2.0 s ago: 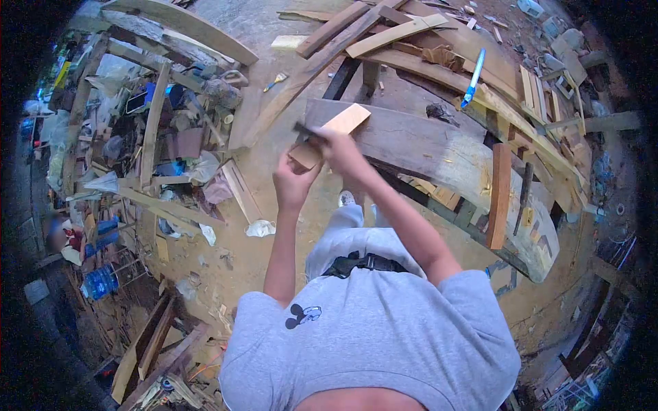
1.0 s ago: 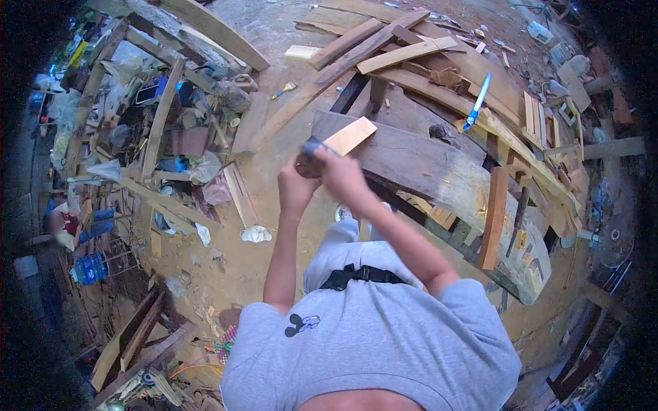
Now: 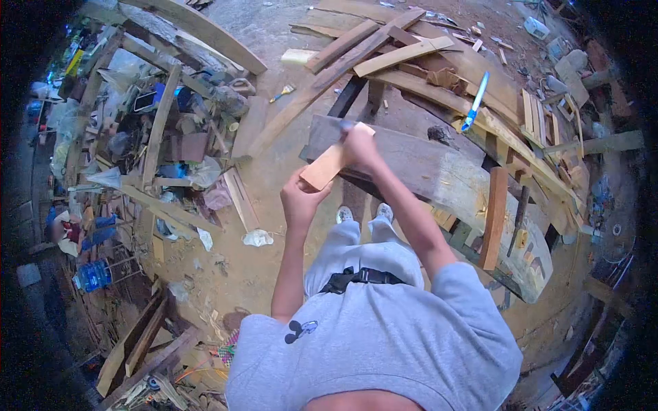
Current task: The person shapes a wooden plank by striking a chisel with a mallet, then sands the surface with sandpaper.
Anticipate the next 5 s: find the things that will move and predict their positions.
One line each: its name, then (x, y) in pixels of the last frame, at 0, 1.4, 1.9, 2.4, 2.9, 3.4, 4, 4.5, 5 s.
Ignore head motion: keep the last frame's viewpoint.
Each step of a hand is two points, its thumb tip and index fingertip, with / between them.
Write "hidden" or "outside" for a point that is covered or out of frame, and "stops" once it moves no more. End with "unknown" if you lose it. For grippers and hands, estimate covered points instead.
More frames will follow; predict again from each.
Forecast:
short pale wooden block: (335, 159) (338, 157) (337, 157) (339, 151) (428, 77) (467, 82) stops
dark sandpaper sheet: (347, 127) (351, 126) (350, 129) (384, 115) (469, 194) (497, 162) (451, 149) (413, 134) (461, 106)
long narrow wooden plank: (320, 83) (320, 83) (320, 83) (320, 83) (320, 83) (320, 83) (350, 58) (338, 56) (356, 57)
left hand: (329, 182)/(312, 167) (331, 185)/(315, 168) (329, 183)/(312, 167) (321, 176)/(307, 161) (400, 89)/(394, 81) (447, 92)/(441, 90) (285, 134)/(270, 124) (289, 121)/(275, 120) (303, 140)/(288, 135)
right hand: (343, 145)/(341, 137) (344, 148)/(341, 139) (345, 153)/(342, 144) (382, 123)/(382, 124) (474, 196)/(464, 200) (502, 163)/(493, 164) (454, 150)/(445, 156) (421, 149)/(421, 140) (462, 109)/(463, 107)

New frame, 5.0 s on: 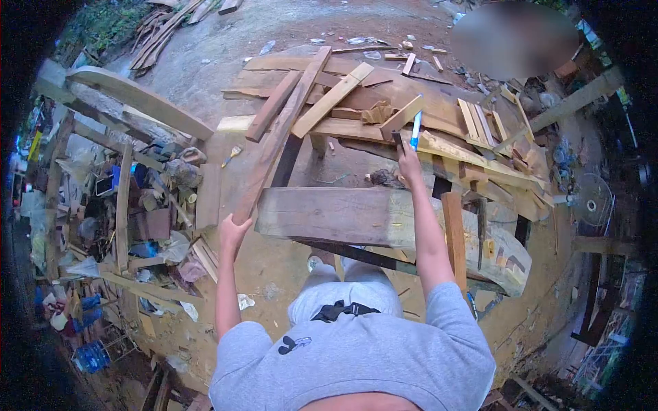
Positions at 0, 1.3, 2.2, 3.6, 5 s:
dark sandpaper sheet: (398, 142) (391, 152) (398, 147) (348, 175) (321, 268)
long narrow wooden plank: (282, 126) (271, 148) stops
reddish-brown wooden beam: (272, 106) (272, 106) (273, 108) (299, 193) (344, 247)
left hand: (250, 220)/(237, 216) (260, 194)/(231, 182) (262, 132)/(254, 141) (264, 248)/(268, 236) (327, 287)/(305, 273)
right hand: (398, 146)/(400, 141) (393, 163)/(394, 153) (399, 158)/(403, 149) (351, 197)/(348, 181) (338, 264)/(329, 253)

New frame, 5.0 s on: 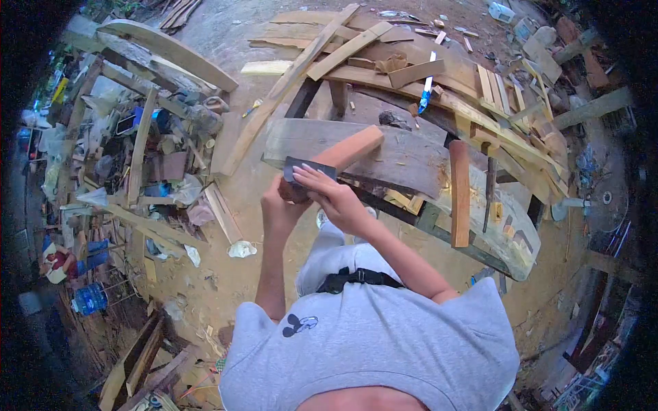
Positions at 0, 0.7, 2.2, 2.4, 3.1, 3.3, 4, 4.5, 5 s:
dark sandpaper sheet: (309, 172) (301, 147) (286, 154) (368, 121) (374, 124) (286, 156) (295, 149) (351, 122) (386, 114)
reddish-brown wooden beam: (337, 158) (330, 152) (332, 149) (322, 159) (320, 156) (333, 149) (337, 147) (335, 147) (341, 149)
left hand: (313, 192)/(293, 177) (303, 185)/(286, 165) (293, 171)/(286, 153) (302, 188)/(289, 166) (303, 181)/(290, 159) (307, 180)/(294, 158) (308, 182)/(300, 160) (321, 174)/(305, 155) (324, 169)/(303, 135)
right hand: (327, 169)/(319, 158) (321, 162)/(310, 146) (306, 166)/(298, 148) (363, 130)/(359, 127) (355, 142)/(352, 139) (308, 168)/(303, 151) (321, 167)/(310, 150) (360, 143)/(354, 131) (385, 137)/(383, 121)

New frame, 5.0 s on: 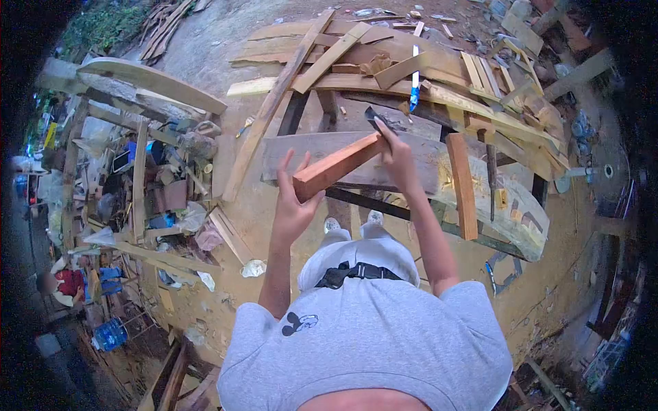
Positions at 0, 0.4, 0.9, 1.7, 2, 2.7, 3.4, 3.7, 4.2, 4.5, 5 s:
dark sandpaper sheet: (378, 120) (349, 148) (390, 135) (392, 125) (385, 133) (323, 150) (318, 147) (386, 136) (327, 142) (319, 144) (305, 154)
reddish-brown wooden beam: (338, 164) (348, 167) (347, 172) (345, 161) (341, 162) (352, 153) (356, 150) (348, 149) (364, 145) (359, 144) (354, 152)
left hand: (324, 188)/(298, 157) (329, 191)/(316, 173) (328, 190)/(319, 172) (314, 182)/(306, 165) (316, 182)/(308, 164) (312, 175)/(306, 160) (332, 168)/(324, 148) (338, 164)/(327, 146) (344, 167)/(332, 154) (338, 165)/(324, 155) (335, 170)/(324, 160)
right hand: (381, 144)/(376, 128) (370, 165)/(354, 148) (383, 153)/(374, 136) (390, 142)/(381, 127) (385, 154)/(374, 138) (344, 171)/(332, 151) (351, 162)/(339, 144) (393, 152)/(394, 139) (356, 160)/(338, 135) (340, 166)/(321, 139) (331, 170)/(307, 146)

